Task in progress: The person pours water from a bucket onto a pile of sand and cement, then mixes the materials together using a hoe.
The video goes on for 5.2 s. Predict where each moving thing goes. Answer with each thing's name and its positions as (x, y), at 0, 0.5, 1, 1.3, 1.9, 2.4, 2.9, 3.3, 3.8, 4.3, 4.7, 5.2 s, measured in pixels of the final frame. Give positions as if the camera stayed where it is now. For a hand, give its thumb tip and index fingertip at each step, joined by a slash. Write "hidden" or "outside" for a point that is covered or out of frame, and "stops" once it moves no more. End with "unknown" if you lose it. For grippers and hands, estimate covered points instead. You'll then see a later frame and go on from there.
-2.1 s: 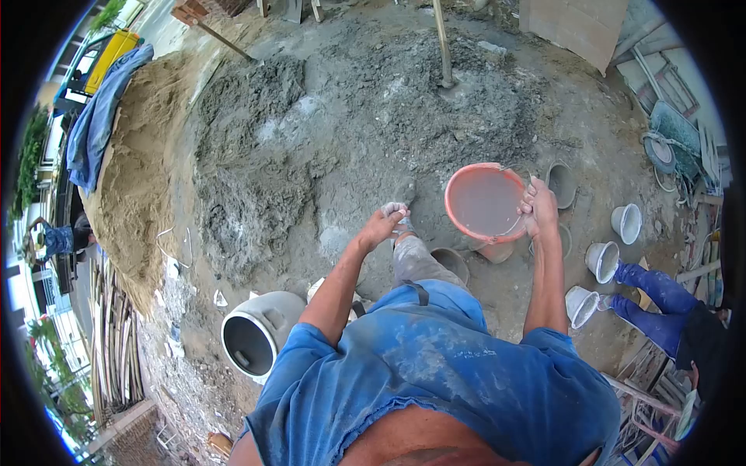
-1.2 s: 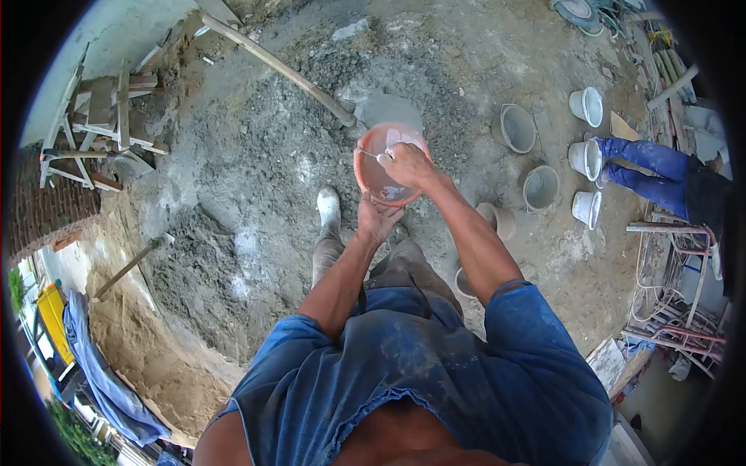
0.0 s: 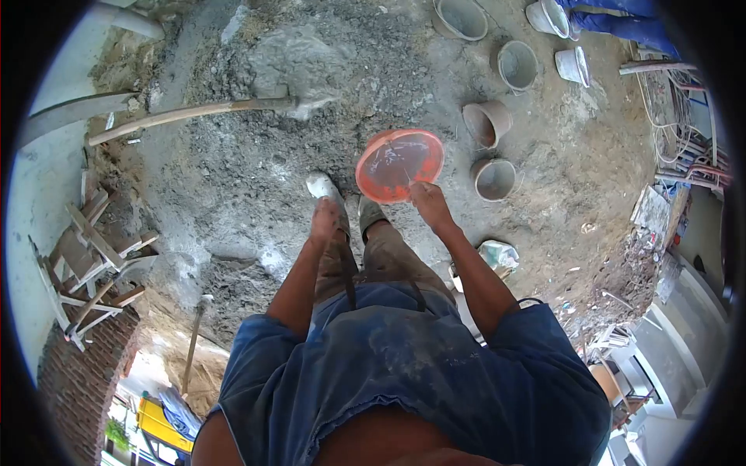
orange plastic bucket: (400, 165) (435, 209) (443, 224) stops
wooden-handled hoe: (198, 111) (198, 111) (198, 111) (198, 111) (229, 166) (325, 138) (340, 161) (307, 170) (295, 148) (323, 134) (293, 167) (253, 152)
left hand: (323, 194)/(327, 196) (270, 325)/(267, 324) (284, 269)/(277, 266) (215, 98)/(211, 84) (170, 242)/(165, 241) (255, 200)/(253, 194) (285, 261)/(281, 256) (266, 273)/(263, 265) (230, 208)/(228, 197) (241, 162)/(242, 151) (186, 216)/(186, 211) (156, 188)/(158, 182)
right hand: (411, 181)/(411, 194) (443, 221)/(441, 221) (437, 229)/(440, 227) (371, 189)/(367, 188) (222, 139)/(225, 144) (332, 86)/(332, 91) (322, 139)/(323, 143) (296, 149)/(298, 154) (309, 113)/(309, 115) (361, 102)/(360, 104) (297, 141)/(300, 145) (261, 123)/(263, 128)

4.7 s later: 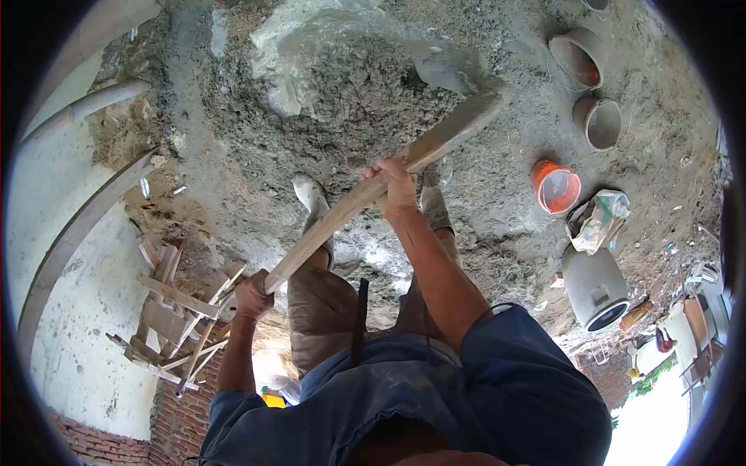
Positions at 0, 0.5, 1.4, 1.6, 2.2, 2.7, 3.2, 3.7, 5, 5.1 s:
wooden-handled hoe: (382, 178) (315, 173) (426, 102) (390, 102) (441, 101) (339, 185) (396, 151) (410, 120) (390, 74) (380, 92)
left hand: (269, 282)/(267, 277) (220, 260)/(219, 253) (409, 253)/(401, 247) (422, 230)/(412, 219) (351, 198)/(350, 182) (304, 293)/(298, 280) (423, 323)/(420, 311) (435, 256)/(433, 248) (404, 195)/(394, 194) (380, 239)/(372, 235)
right hand: (381, 155)/(386, 156) (317, 138)/(322, 144) (390, 74)/(395, 72) (360, 63)/(365, 61) (472, 37)/(471, 41) (318, 135)/(323, 138) (363, 144)/(370, 139) (361, 75)/(365, 75) (368, 24)/(372, 25) (370, 55)/(370, 58)

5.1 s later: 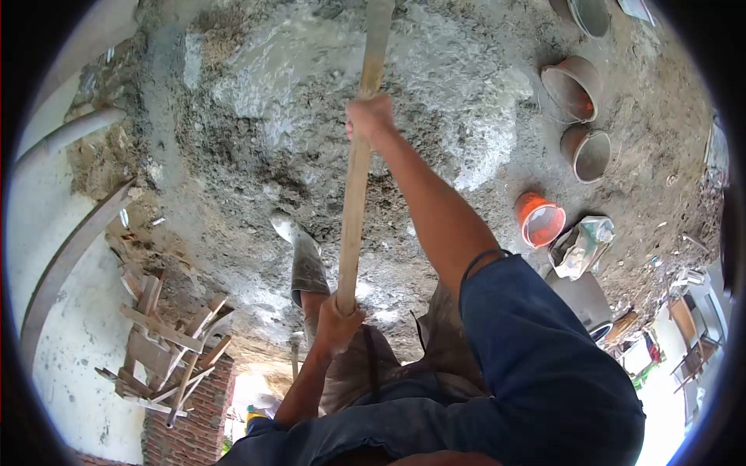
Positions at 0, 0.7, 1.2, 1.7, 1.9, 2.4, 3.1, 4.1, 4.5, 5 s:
wooden-handled hoe: (361, 146) (452, 174) (269, 215) (403, 97) (348, 154) (338, 50) (280, 96) (363, 8) (293, 178) (261, 91)
left hand: (362, 308)/(354, 305) (354, 209)/(360, 193) (192, 305)/(191, 299) (316, 206)/(312, 183) (288, 295)/(280, 281) (324, 164)/(317, 148) (249, 270)/(242, 255) (329, 106)/(320, 90) (256, 328)/(249, 316) (368, 220)/(358, 210)
right hand: (351, 102)/(352, 104) (496, 144)/(497, 146) (258, 194)/(264, 199) (444, 36)/(447, 40) (365, 99)/(367, 105) outside (245, 79)/(264, 69) outside (278, 177)/(296, 167) (237, 79)/(240, 76)

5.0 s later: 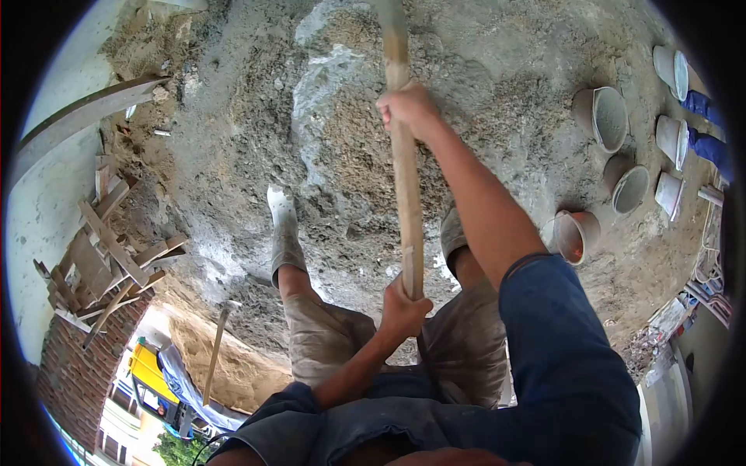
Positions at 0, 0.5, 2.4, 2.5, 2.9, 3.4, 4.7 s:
wooden-handled hoe: (402, 140) (472, 163) (372, 199) (365, 210) (483, 277) (333, 225) (471, 244)
left hand: (427, 297)/(419, 283) (391, 291)/(389, 271) (339, 311)/(334, 302) (320, 356)/(315, 347) (357, 336)/(363, 316) (168, 261)/(176, 253) (350, 292)/(358, 270)
right hand: (380, 99)/(385, 99) (481, 107)/(482, 112) (388, 134)/(397, 132) (367, 172)/(378, 169) (501, 250)/(500, 254) (330, 209)/(333, 214) (500, 211)/(498, 215)

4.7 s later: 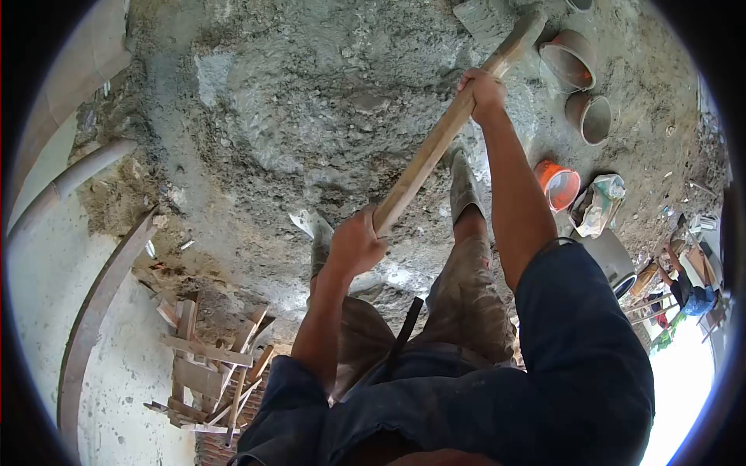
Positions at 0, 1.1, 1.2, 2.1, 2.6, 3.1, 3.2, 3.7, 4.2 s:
wooden-handled hoe: (450, 126) (324, 139) (331, 153) (368, 248) (345, 132) (414, 195) (447, 165) (370, 242) (363, 112)
left hand: (375, 249)/(370, 225) (384, 242)/(377, 241) (416, 292)/(408, 289) (298, 374)/(297, 367) (372, 251)/(364, 244) (398, 364)/(390, 350) (387, 323)/(382, 309) (299, 374)/(297, 366) (373, 281)/(366, 269)
right hand: (456, 79)/(457, 84) (291, 89)/(300, 85) (307, 128)/(316, 118) (331, 253)/(337, 254) (315, 71)/(321, 76) (392, 181)/(398, 185) (425, 135)/(430, 140) (332, 241)/(336, 246) (336, 102)/(343, 104)

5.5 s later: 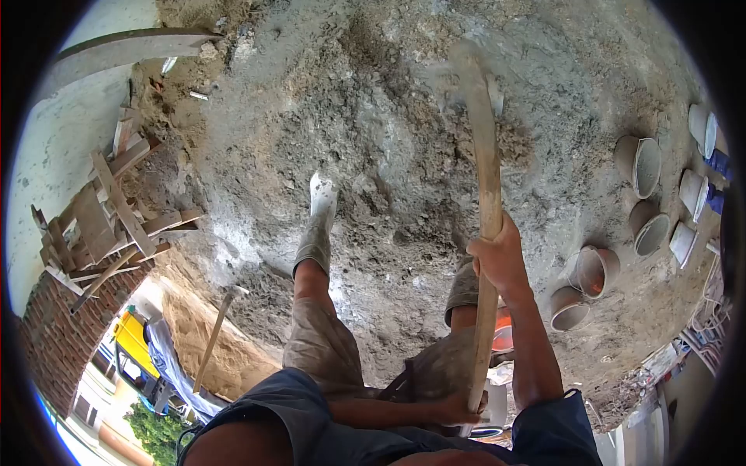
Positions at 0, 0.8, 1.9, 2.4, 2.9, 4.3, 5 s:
wooden-handled hoe: (491, 221) (489, 223) (425, 311) (466, 195) (455, 283) hidden (470, 244)
left hand: (481, 413)/(475, 405) (541, 372)/(543, 365) (261, 402)/(262, 394) (388, 291)/(386, 281) (344, 416)/(345, 401) unknown
right hand: (470, 233)/(476, 209) (476, 209)/(477, 191) (416, 300)/(418, 304) (511, 115)/(510, 124) (465, 255)/(467, 260) unknown

